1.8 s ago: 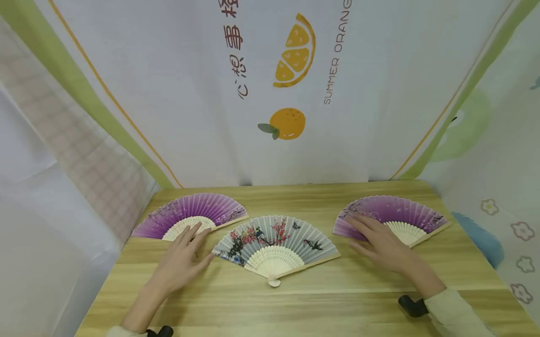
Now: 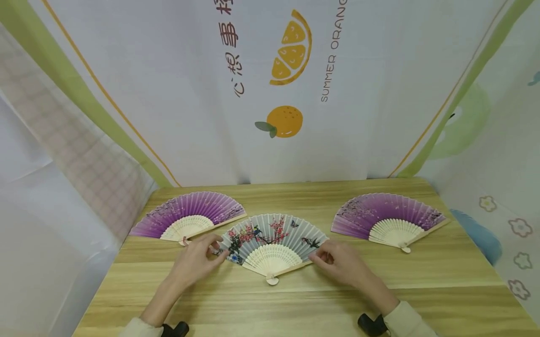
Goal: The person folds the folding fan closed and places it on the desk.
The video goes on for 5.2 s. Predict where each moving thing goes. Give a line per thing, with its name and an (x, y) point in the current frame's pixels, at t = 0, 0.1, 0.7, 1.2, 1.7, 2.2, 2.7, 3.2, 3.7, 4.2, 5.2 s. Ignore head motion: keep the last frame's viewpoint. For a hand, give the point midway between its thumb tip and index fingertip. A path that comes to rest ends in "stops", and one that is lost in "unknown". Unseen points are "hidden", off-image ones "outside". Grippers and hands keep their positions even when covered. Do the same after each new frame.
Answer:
left hand: (222, 248) (223, 249) (228, 254) (230, 254) (230, 253) (229, 254) stops
right hand: (309, 260) (307, 263) (301, 270) (303, 269) (305, 268) (302, 268) (303, 269) (303, 268) (302, 268) (297, 270) (290, 268)

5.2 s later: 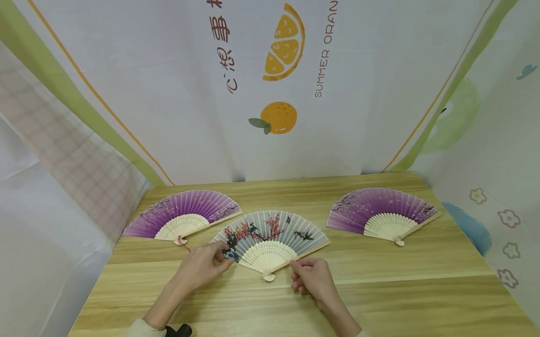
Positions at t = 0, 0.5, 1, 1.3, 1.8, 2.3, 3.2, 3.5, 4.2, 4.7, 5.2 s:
white floral folding fan: (269, 241) (269, 241) (271, 243) (271, 243) (269, 245) (268, 247) (270, 236) (275, 224) (291, 203) (293, 200) (292, 196)
left hand: (227, 256) (227, 257) (226, 257) (221, 252) (210, 252) (209, 255) (213, 237) (216, 227) (230, 209) (234, 203) (233, 201)
right hand: (287, 265) (287, 263) (289, 262) (288, 262) (287, 263) (286, 263) (291, 256) (298, 245) (313, 225) (315, 223) (314, 219)

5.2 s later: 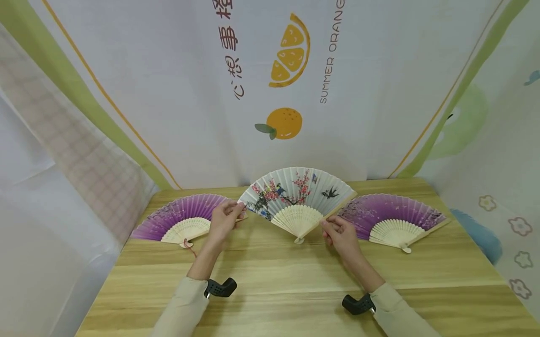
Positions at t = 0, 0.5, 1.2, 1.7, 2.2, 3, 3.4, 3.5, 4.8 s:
white floral folding fan: (297, 200) (297, 204) (295, 206) (293, 207) (293, 208) (291, 212) (291, 216) stops
left hand: (239, 204) (243, 205) (250, 200) (255, 198) (259, 195) (263, 194) (266, 198) (266, 199) (270, 195)
right hand: (318, 223) (317, 226) (311, 224) (309, 223) (306, 224) (300, 226) (299, 230) (299, 231) (292, 232)

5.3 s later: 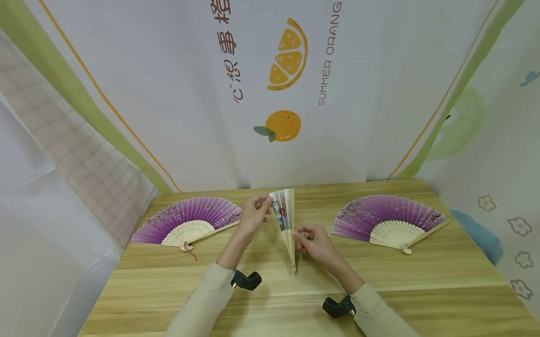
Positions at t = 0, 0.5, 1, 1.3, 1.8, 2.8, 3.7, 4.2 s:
left hand: (268, 199) (270, 209) (276, 221) (278, 222) (277, 221) (279, 226) (282, 226) (284, 226)

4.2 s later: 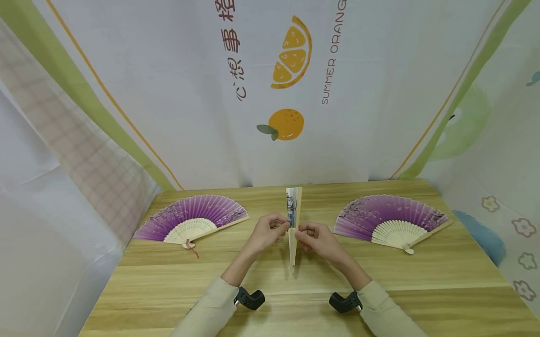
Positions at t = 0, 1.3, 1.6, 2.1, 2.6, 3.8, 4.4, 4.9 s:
white floral folding fan: (293, 225) (292, 232) (290, 235) (288, 238) stops
left hand: (286, 225) (284, 234) (282, 236) (280, 239) (279, 243) (288, 238) (306, 235) (315, 234)
right hand: (292, 236) (292, 233) (290, 236) (288, 239) (285, 243) (298, 239) (336, 239) (371, 234)

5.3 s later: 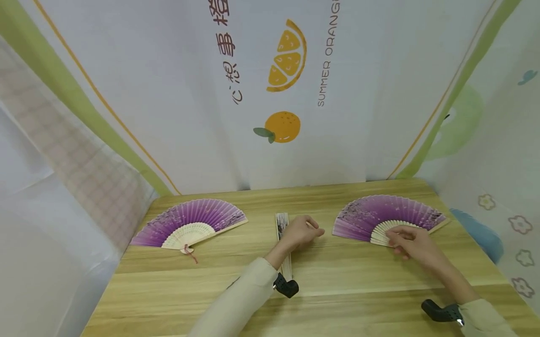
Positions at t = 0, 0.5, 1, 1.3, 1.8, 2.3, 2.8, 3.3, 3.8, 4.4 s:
left hand: (317, 231) (321, 228) (327, 231) (328, 231) stops
right hand: (384, 234) (408, 234) (413, 234) (412, 233) (418, 239) (411, 242) stops

